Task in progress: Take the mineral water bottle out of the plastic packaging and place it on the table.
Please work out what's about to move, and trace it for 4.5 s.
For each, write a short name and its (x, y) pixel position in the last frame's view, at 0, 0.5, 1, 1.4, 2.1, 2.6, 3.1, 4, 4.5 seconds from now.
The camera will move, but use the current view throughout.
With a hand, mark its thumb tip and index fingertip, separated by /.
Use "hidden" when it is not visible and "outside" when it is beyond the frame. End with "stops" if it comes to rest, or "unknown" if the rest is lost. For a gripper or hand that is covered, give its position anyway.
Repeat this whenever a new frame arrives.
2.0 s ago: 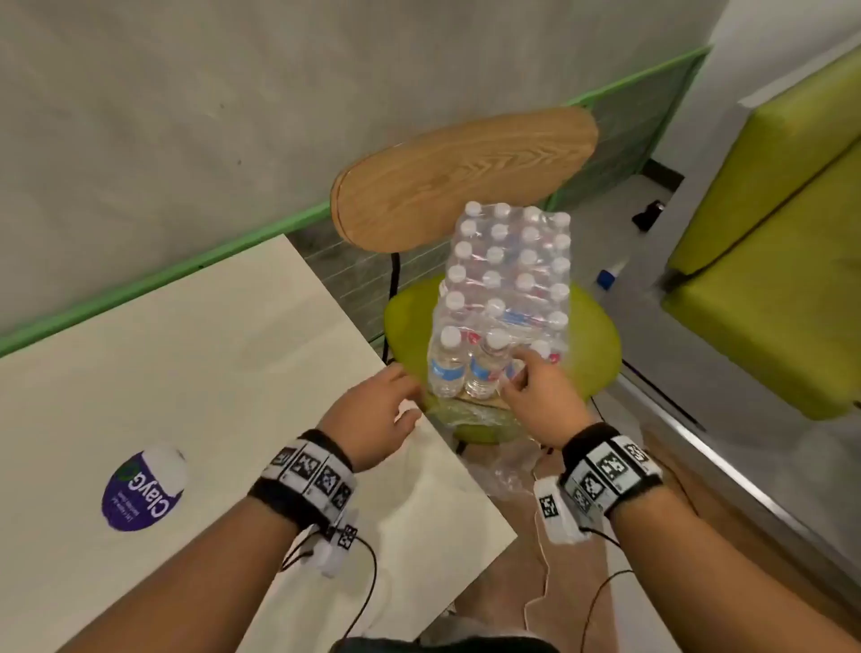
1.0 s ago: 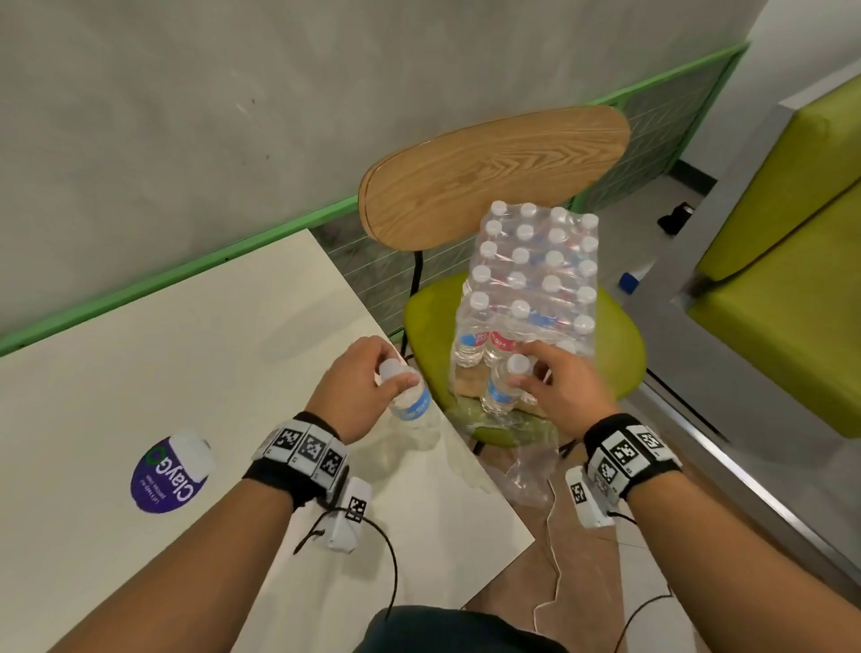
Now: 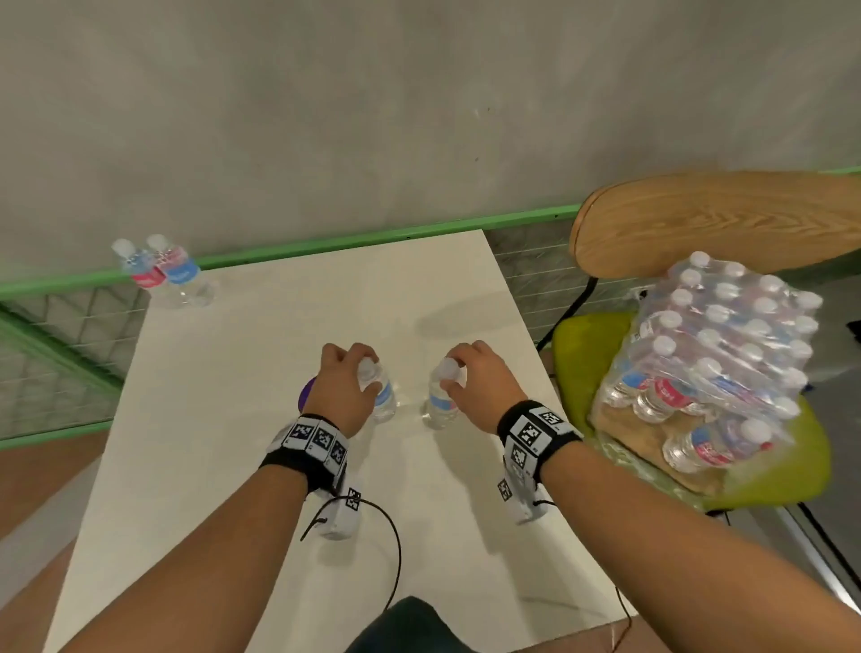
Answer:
small water bottle: (377, 390) (385, 362) stops
small water bottle: (444, 390) (432, 357) stops
small water bottle: hidden hidden hidden (686, 403) (685, 420) (574, 431) (388, 421) (365, 380) (369, 382)
small water bottle: (717, 443) (717, 443) (717, 443) (723, 442) (723, 435) (686, 461) (491, 454) (412, 379) (412, 375)
left hand: (374, 385)/(376, 362) (370, 390)/(373, 344) (528, 443)/(531, 431) (694, 435)/(692, 384) (678, 444)/(691, 433) (582, 446)/(601, 422) (403, 425)/(403, 402) (370, 376)/(366, 351) (375, 379)/(367, 336)
right hand: (448, 384)/(448, 365) (444, 378)/(451, 358) (684, 472)/(685, 466) (726, 440)/(742, 443) (727, 436)/(725, 415) (693, 473)/(689, 434) (500, 473)/(487, 428) (403, 390)/(406, 354) (420, 386)/(436, 364)

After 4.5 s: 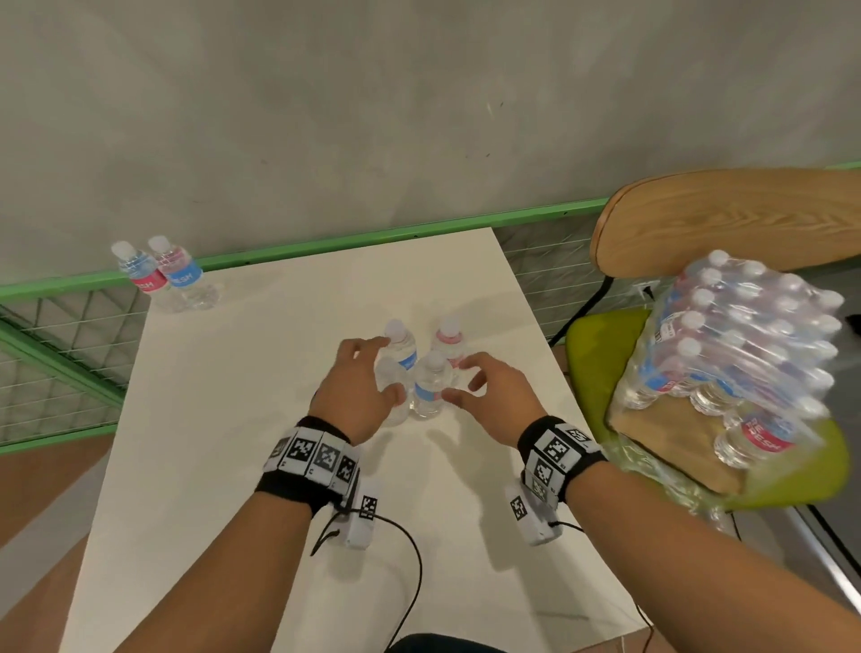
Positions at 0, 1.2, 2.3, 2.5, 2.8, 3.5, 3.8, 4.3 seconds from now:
small water bottle: hidden hidden hidden hidden (641, 441) (461, 317) (463, 303) (461, 299)
small water bottle: hidden hidden (751, 436) (752, 444) (746, 443) (721, 452) (609, 393) hidden
left hand: (398, 387)/(388, 342) (678, 395)/(706, 370) (696, 377)/(697, 384) (696, 397)/(705, 395) (662, 450)/(659, 408) (469, 290)/(470, 282) (472, 285)/(468, 254) unknown
right hand: (445, 394)/(459, 371) (748, 401)/(754, 434) (728, 453)/(745, 416) (741, 466)/(747, 425) (720, 462)/(740, 425) (720, 438)/(729, 429) (606, 382)/(608, 371) unknown

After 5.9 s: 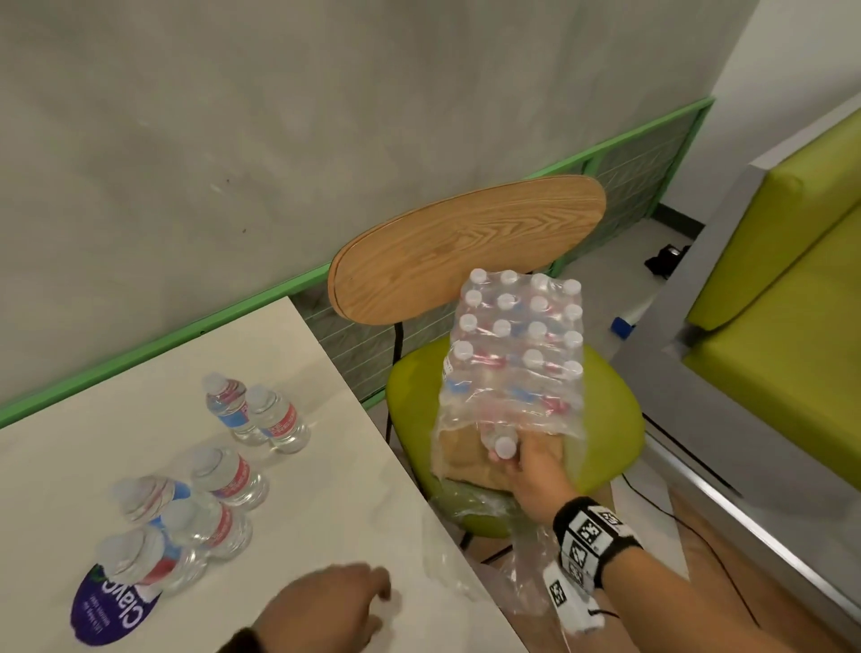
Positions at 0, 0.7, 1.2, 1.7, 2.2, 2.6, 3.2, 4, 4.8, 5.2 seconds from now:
small water bottle: hidden (565, 492) (545, 529) (362, 538) (292, 473) (274, 448) stops
small water bottle: hidden hidden (462, 499) (230, 585) (87, 645) (83, 591) hidden hidden hidden hidden
small water bottle: hidden hidden hidden hidden hidden hidden hidden hidden (484, 369) (477, 414)
small water bottle: hidden hidden hidden hidden hidden hidden hidden hidden (538, 371) (524, 395)

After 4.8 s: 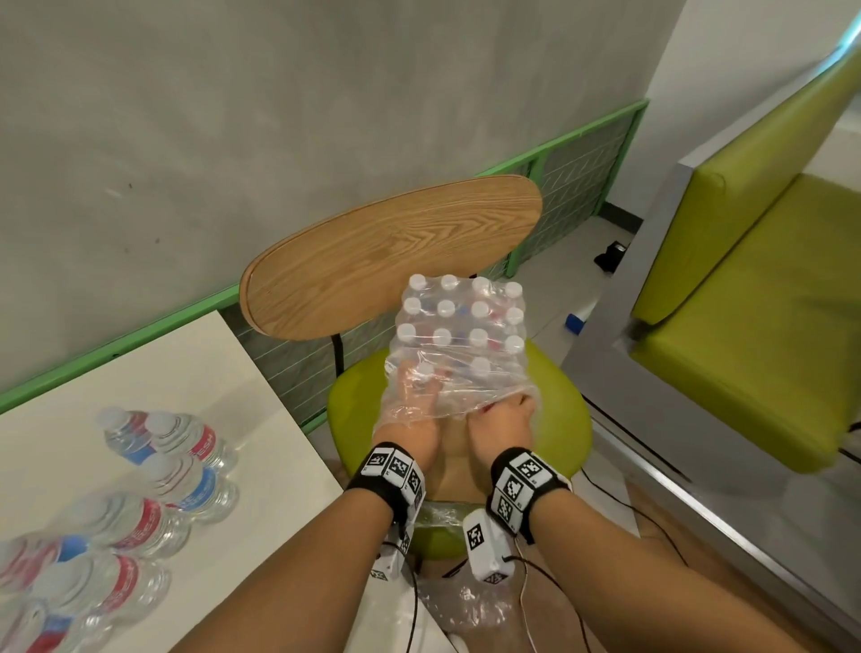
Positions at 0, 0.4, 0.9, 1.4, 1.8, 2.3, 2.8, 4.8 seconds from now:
small water bottle: (425, 381) (417, 430) (405, 504) (232, 608) outside outside outside outside
small water bottle: (480, 380) (467, 405) (452, 435) (412, 523) (259, 607) outside outside outside

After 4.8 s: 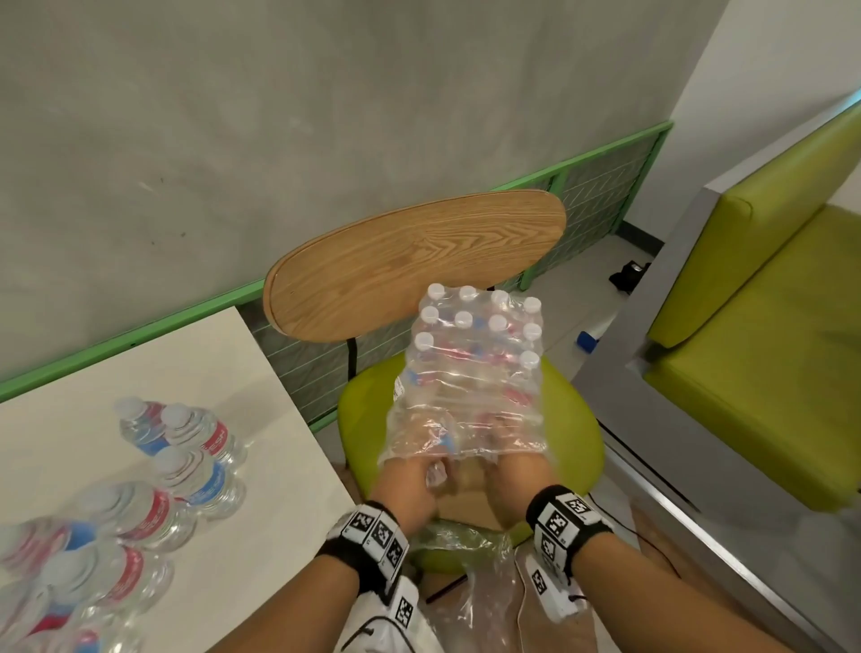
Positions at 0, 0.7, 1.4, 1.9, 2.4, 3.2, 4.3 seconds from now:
small water bottle: (440, 454) (167, 616) outside outside outside stops
small water bottle: hidden (412, 550) (183, 585) (175, 548) stops
left hand: (435, 492)/(451, 480) (197, 617)/(177, 579) outside/(91, 635) outside/(64, 638) (347, 599)/(344, 595) (451, 400)/(450, 401) (443, 481)/(443, 451)
right hand: (500, 488)/(490, 464) (403, 539)/(397, 526) (151, 596)/(145, 565) (134, 577)/(149, 519) (460, 503)/(454, 482) (490, 421)/(486, 429) (476, 479)/(483, 478)

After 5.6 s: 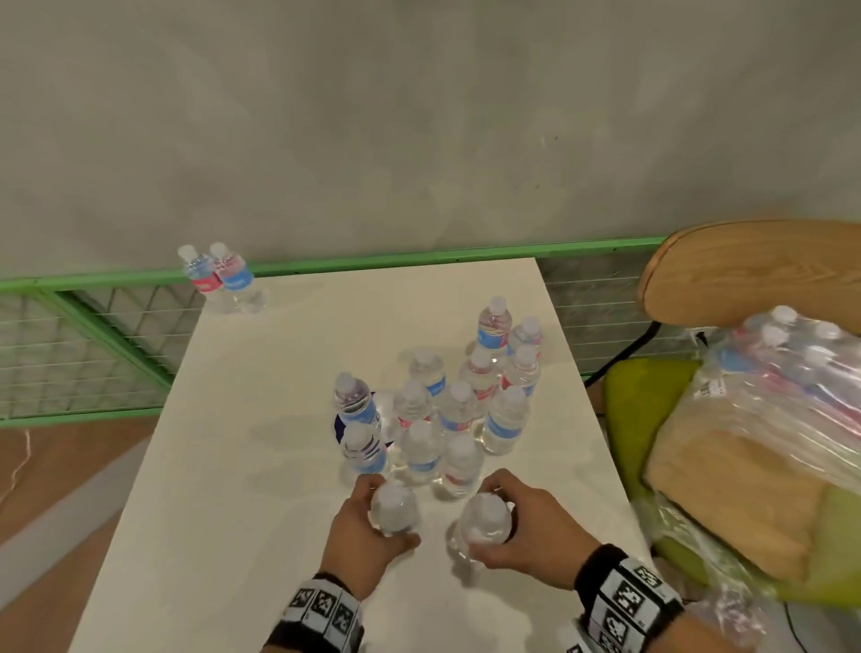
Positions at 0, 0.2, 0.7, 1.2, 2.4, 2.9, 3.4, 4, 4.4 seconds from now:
small water bottle: (393, 510) (398, 495) (408, 469) stops
small water bottle: (482, 525) (464, 527) (450, 473) stops
small water bottle: hidden hidden hidden hidden (827, 365) (790, 397) (751, 447) (604, 522) (391, 539)
small water bottle: hidden hidden hidden hidden outside (849, 408) (833, 418) (747, 535) (544, 559)
left hand: (419, 547)/(394, 497) (415, 529)/(400, 479) (414, 497)/(404, 444) (407, 515)/(400, 500) (820, 424)/(825, 422) (820, 422)/(782, 410) (737, 471)/(745, 459) (618, 549)/(618, 495) (412, 553)/(407, 503)
right hand: (472, 555)/(484, 505) (462, 558)/(451, 497) (437, 493)/(445, 448) (499, 520)/(495, 470) (833, 436)/(833, 438) (839, 419)/(829, 420) (812, 469)/(800, 459) (747, 555)/(755, 509) (534, 585)/(532, 528)

